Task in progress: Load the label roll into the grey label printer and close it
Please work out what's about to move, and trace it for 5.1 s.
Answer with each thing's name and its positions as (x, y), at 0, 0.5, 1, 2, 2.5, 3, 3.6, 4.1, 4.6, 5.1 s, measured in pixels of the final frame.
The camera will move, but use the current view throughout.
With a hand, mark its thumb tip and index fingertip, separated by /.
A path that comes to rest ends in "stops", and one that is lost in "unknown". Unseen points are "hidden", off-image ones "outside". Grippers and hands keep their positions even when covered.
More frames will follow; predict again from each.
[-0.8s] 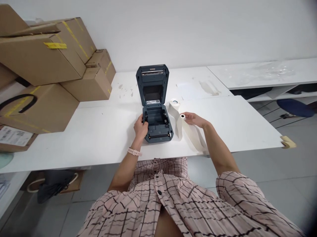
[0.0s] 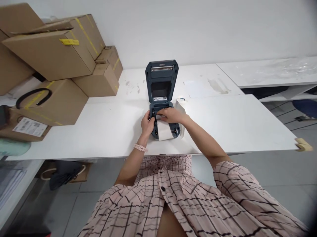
grey label printer: (162, 105) (162, 105) (162, 105) (162, 105) (166, 111) (165, 116) (164, 117) (164, 116) (165, 115) (163, 106)
left hand: (153, 118)/(151, 110) (156, 117)/(152, 109) (156, 117)/(151, 109) (167, 138)/(149, 125) (163, 138)/(150, 125) (160, 124)/(153, 117) (162, 140)/(161, 150) (160, 140)/(158, 149) (154, 129)/(149, 119) (157, 116)/(149, 105)
right hand: (162, 119)/(157, 116) (173, 137)/(163, 134) (168, 146)/(161, 134) (179, 103)/(177, 84) (184, 86)/(171, 86) (172, 125)/(178, 115) (173, 125)/(178, 115) (167, 129)/(165, 120) (175, 128)/(175, 115) (178, 69)/(179, 53)

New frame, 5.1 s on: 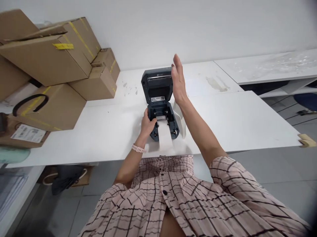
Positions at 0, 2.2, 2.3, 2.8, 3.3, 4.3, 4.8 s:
large white label roll: hidden (179, 101) (179, 100) (160, 114) stops
left hand: (156, 117)/(147, 106) (152, 119)/(143, 107) (152, 119)/(143, 107) (152, 119)/(140, 108) (152, 118)/(141, 107) (152, 116)/(146, 110) (160, 135)/(149, 125)
right hand: (173, 68)/(174, 52) (179, 107)/(176, 99) (179, 105)/(176, 99) (162, 122)/(156, 111) (158, 123)/(153, 114) (160, 150)/(157, 134) (171, 51)/(163, 51)

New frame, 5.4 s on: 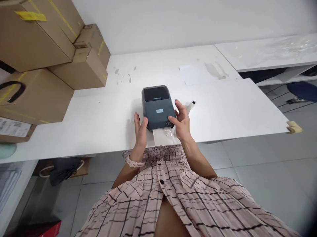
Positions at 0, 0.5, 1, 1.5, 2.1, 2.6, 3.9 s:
grey label printer: (158, 107) (158, 106) (159, 108) (158, 107) (158, 108) (159, 105) (153, 92)
left hand: (145, 118)/(136, 112) (150, 117)/(143, 110) (161, 135)/(158, 141) (154, 134)/(152, 142) (145, 124)/(142, 115) (139, 118)/(140, 106) (147, 111)/(145, 100)
right hand: (169, 116)/(172, 103) (169, 118)/(175, 106) (169, 119)/(175, 106) (166, 121)/(170, 105) (177, 119)/(180, 104) (183, 110)/(177, 97) (156, 114)/(143, 94)

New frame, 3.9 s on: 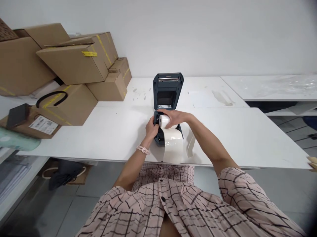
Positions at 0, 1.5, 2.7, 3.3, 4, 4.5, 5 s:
grey label printer: (167, 107) (167, 107) (167, 107) (167, 107) (169, 124) stops
large white label roll: (165, 121) (186, 111) stops
left hand: (158, 126)/(157, 115) (158, 125)/(156, 115) (161, 123)/(157, 115) (167, 148)/(156, 134) (158, 130)/(152, 124) (163, 132)/(156, 124) (172, 146)/(166, 157)
right hand: (166, 129)/(157, 110) (169, 124)/(163, 119) (168, 142)/(162, 136) (188, 91)/(189, 76) (175, 130)/(175, 121) (175, 131)/(183, 122) (175, 132)/(181, 122)

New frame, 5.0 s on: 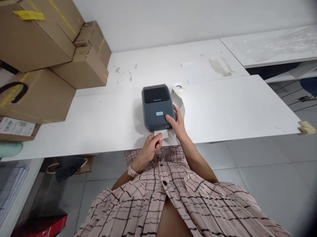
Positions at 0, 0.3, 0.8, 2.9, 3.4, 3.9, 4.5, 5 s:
grey label printer: (158, 107) (149, 94) stops
large white label roll: (178, 89) (178, 89) (178, 89) (178, 89) (178, 89) (158, 94) (154, 104) (156, 104)
left hand: (164, 133)/(158, 144) (162, 135)/(159, 145) (148, 126)/(142, 115) (148, 108)/(136, 96) (149, 109)/(137, 96) (148, 110)/(138, 96) (149, 110)/(139, 96) (149, 108)/(141, 97)
right hand: (166, 116)/(172, 103) (166, 117)/(170, 105) (158, 118)/(156, 110) (192, 105)/(192, 98) (180, 97)/(176, 85) (162, 103)/(156, 91) (154, 112)/(149, 101) (156, 138)/(151, 126)

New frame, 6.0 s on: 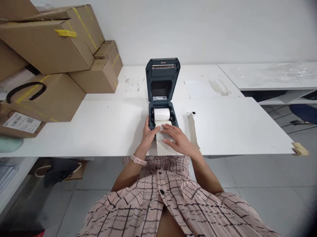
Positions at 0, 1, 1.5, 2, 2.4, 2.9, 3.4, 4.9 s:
grey label printer: (161, 102) (165, 117) (164, 115) (164, 117) (164, 117) (164, 116) (164, 118) (161, 99)
left hand: (161, 125)/(148, 115) (151, 125)/(142, 119) (157, 125)/(152, 117) (167, 143)/(160, 153) (167, 144)/(157, 153) (157, 132)/(149, 121) (150, 133)/(147, 123) (152, 118)/(153, 115)
right hand: (163, 139)/(160, 131) (175, 122)/(178, 113) (174, 124)/(177, 112) (175, 124)/(176, 113) (175, 123)/(178, 112) (164, 130)/(160, 124) (180, 134)/(182, 123) (159, 121)/(151, 104)

